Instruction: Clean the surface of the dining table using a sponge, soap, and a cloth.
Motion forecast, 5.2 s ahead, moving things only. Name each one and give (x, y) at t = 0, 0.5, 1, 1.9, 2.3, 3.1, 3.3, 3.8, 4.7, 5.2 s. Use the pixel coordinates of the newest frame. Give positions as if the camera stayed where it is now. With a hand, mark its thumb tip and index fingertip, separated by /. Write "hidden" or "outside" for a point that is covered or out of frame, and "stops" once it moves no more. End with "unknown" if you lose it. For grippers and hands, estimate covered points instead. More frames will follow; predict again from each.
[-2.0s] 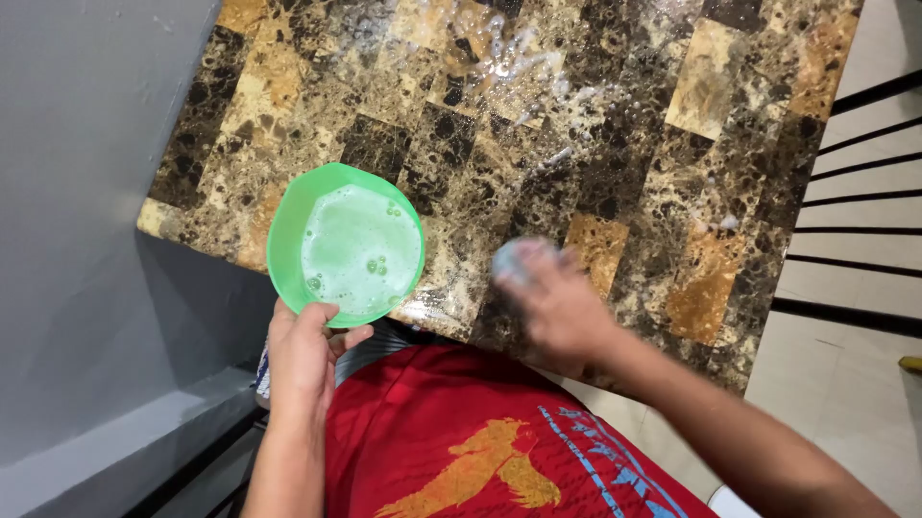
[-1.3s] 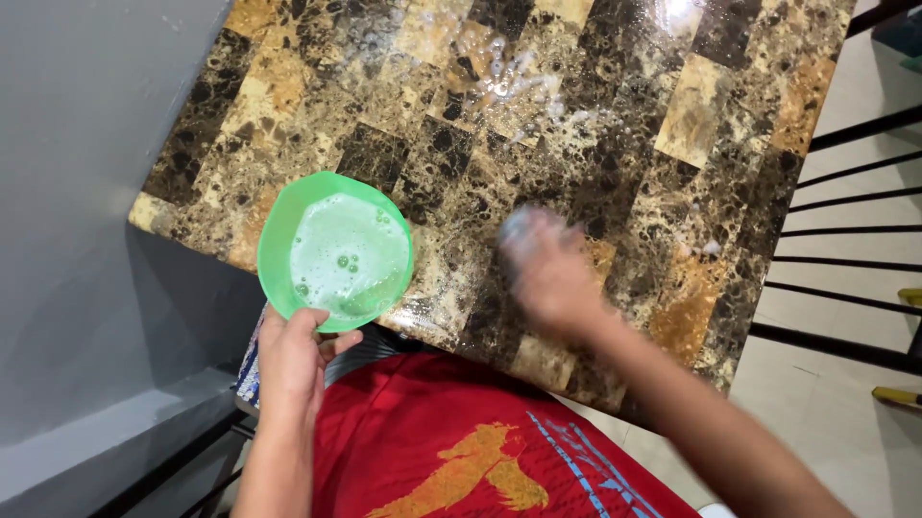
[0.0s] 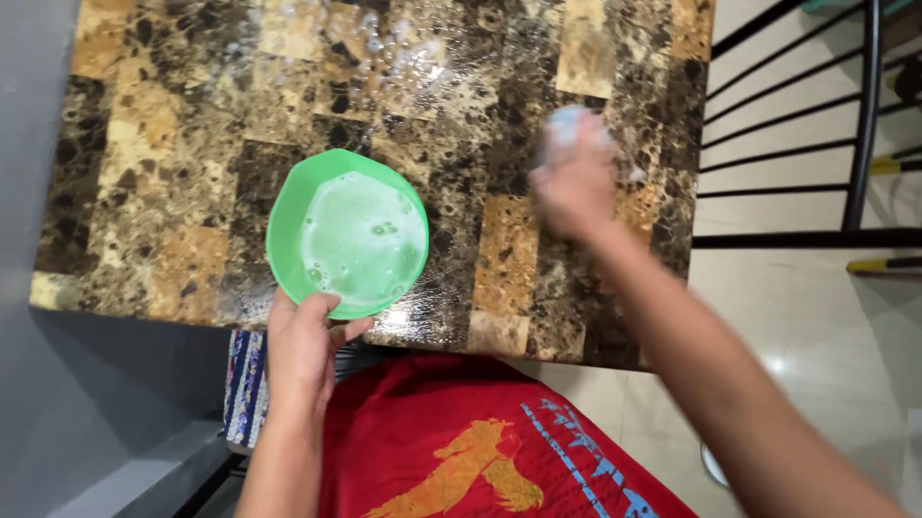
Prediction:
green plastic bowl: (347, 235) (375, 208) (423, 207) (469, 198) (495, 191) (511, 206) (507, 209) (507, 201) (472, 190) (500, 191)
light blue sponge pad: (569, 144) (611, 277) (542, 277) (674, 259) (672, 251) (685, 196) (675, 160) (581, 272) stops
left hand: (329, 296)/(323, 261) (354, 266)/(347, 230) (397, 260)/(391, 230) (439, 245)/(433, 213) (463, 237)/(451, 195) (476, 247)/(471, 211) (471, 253)/(467, 218) (475, 248)/(464, 210) (443, 240)/(437, 206) (469, 239)/(463, 198)
right hand: (542, 165)/(554, 122) (600, 311)/(593, 261) (523, 315)/(519, 267) (641, 273)/(678, 237) (643, 248)/(682, 221) (652, 190)/(693, 163) (635, 158)/(681, 131) (628, 309)/(675, 286) (662, 309)/(689, 287) (671, 333)/(689, 309)

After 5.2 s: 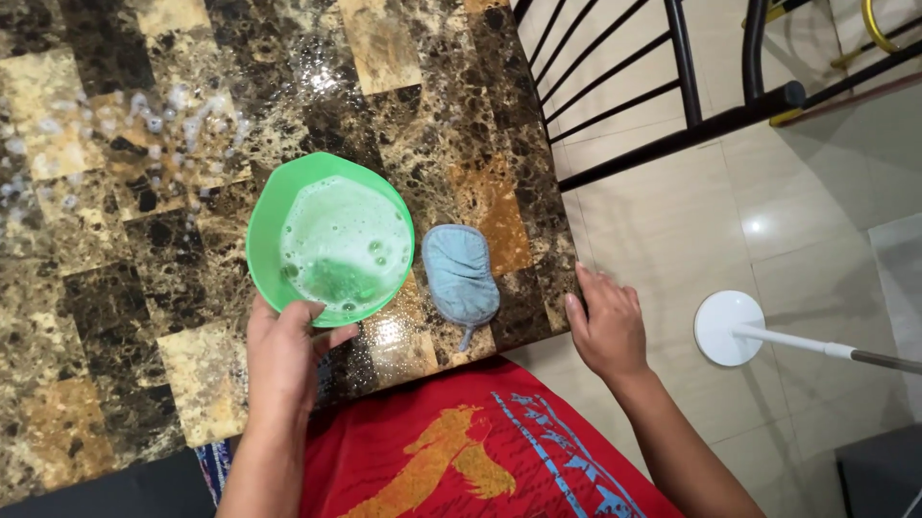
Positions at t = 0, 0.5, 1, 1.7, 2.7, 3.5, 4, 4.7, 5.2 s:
green plastic bowl: (330, 240) (333, 241) (345, 245) (329, 256) (332, 249) (268, 272) (176, 354) (91, 450) (66, 487)
light blue sponge pad: (460, 275) (460, 275) (460, 275) (460, 275) (460, 275) (455, 262) (345, 159) (221, 139) (209, 64)
left hand: (311, 305)/(297, 262) (316, 306)/(305, 269) (326, 308)/(316, 268) (311, 321)/(301, 284) (311, 313)/(300, 275) (255, 338)/(241, 302) (178, 419)/(170, 390) (103, 515)/(90, 489) outside
right hand: (571, 296)/(582, 265) (575, 299)/(587, 276) (581, 296)/(585, 276) (593, 284)/(585, 279) (592, 283)/(581, 282) (433, 287)/(427, 245) (344, 158)/(321, 134) (210, 139)/(220, 147) (180, 57)/(184, 39)

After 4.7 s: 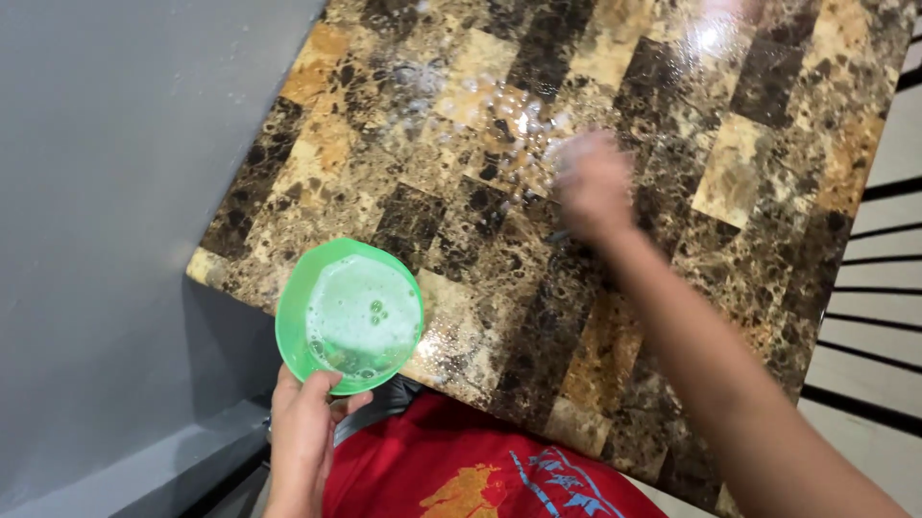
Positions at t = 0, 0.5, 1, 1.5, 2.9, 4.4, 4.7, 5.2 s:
green plastic bowl: (349, 317) (308, 327) (299, 324) (274, 344) (316, 336) (495, 294) (489, 294) (436, 292)
light blue sponge pad: (579, 170) (609, 117) (482, 160) (375, 97) (434, 234) (743, 279) (778, 135) (602, 113)
left hand: (332, 372)/(324, 342) (289, 382)/(283, 355) (277, 378)/(271, 350) (258, 401)/(249, 374) (300, 395)/(295, 364) (471, 339)/(460, 307) (467, 339)/(450, 310) (415, 342)/(401, 311)
right hand: (574, 165)/(570, 173) (596, 102)/(605, 91) (488, 190)/(464, 181) (371, 102)/(351, 81) (439, 250)/(435, 237) (731, 281)/(711, 269) (737, 139)/(764, 107) (594, 119)/(586, 106)

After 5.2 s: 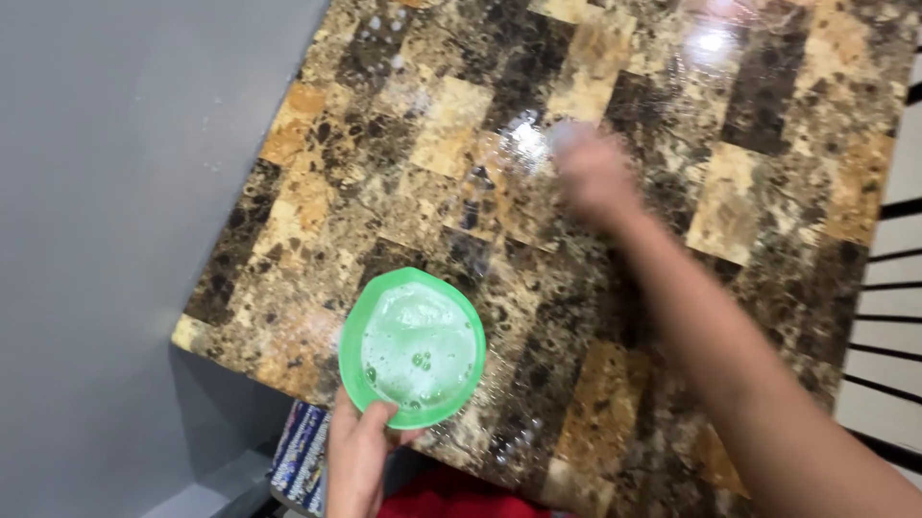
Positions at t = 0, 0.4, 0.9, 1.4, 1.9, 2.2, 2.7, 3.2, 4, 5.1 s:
green plastic bowl: (412, 348) (388, 351) (398, 364) (466, 375) (535, 391) (560, 394) (564, 394) (526, 400) outside outside
light blue sponge pad: (576, 151) (501, 95) (627, 142) (728, 216) (745, 340) (775, 276) (818, 320) (812, 405) (634, 489) outside
left hand: (388, 406)/(377, 369) (368, 407)/(355, 371) (377, 418)/(367, 388) (442, 428)/(426, 390) (507, 447)/(494, 396) (530, 450)/(517, 402) (534, 451)/(524, 402) (498, 457)/(490, 407) outside outside
right hand: (569, 158)/(561, 145) (504, 116)/(486, 91) (601, 169)/(599, 145) (706, 233)/(710, 197) (732, 359)/(724, 312) (770, 292)/(779, 259) (786, 329)/(812, 289) (768, 400)/(828, 380) outside/(608, 485) outside

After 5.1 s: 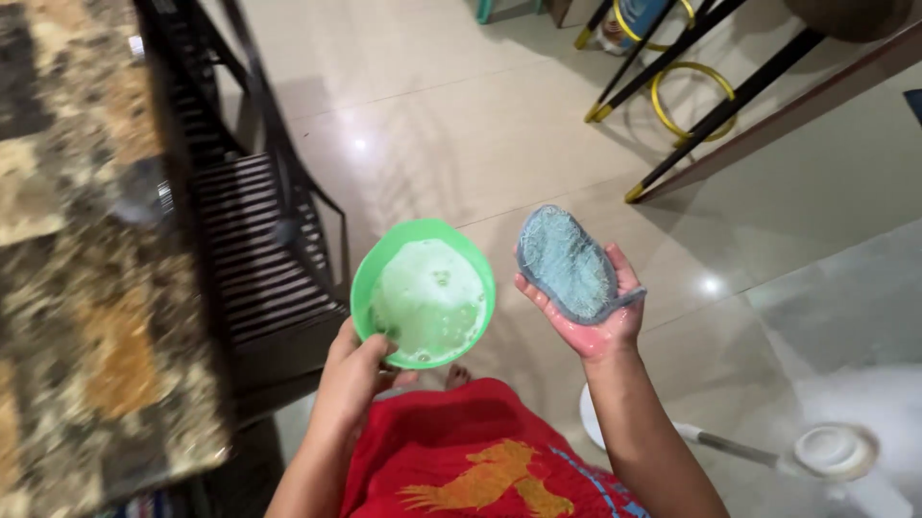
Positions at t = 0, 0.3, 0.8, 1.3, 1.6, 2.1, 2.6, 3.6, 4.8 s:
green plastic bowl: (422, 294) (505, 152) outside outside outside outside outside outside outside
light blue sponge pad: (568, 265) (628, 151) outside outside outside outside outside outside outside
left hand: (386, 343)/(386, 312) (466, 192)/(461, 174) outside outside outside outside outside outside outside
right hand: (613, 243)/(558, 222) (681, 116)/(629, 102) outside outside outside outside outside outside outside

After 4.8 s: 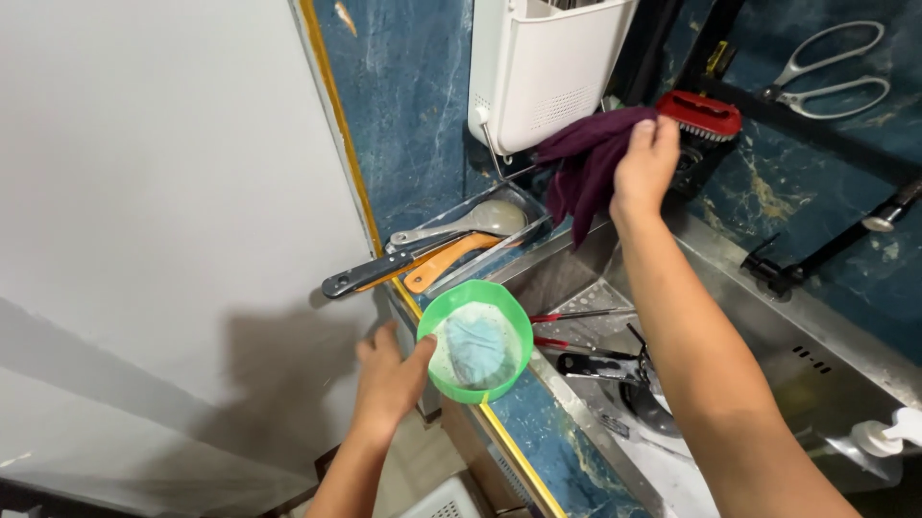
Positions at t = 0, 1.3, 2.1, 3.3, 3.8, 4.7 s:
dark purple cloth: (594, 161) outside hidden hidden hidden hidden
left hand: (428, 340)/(390, 323) outside unknown
right hand: (647, 120)/(638, 114) (101, 378)/(89, 394) outside unknown

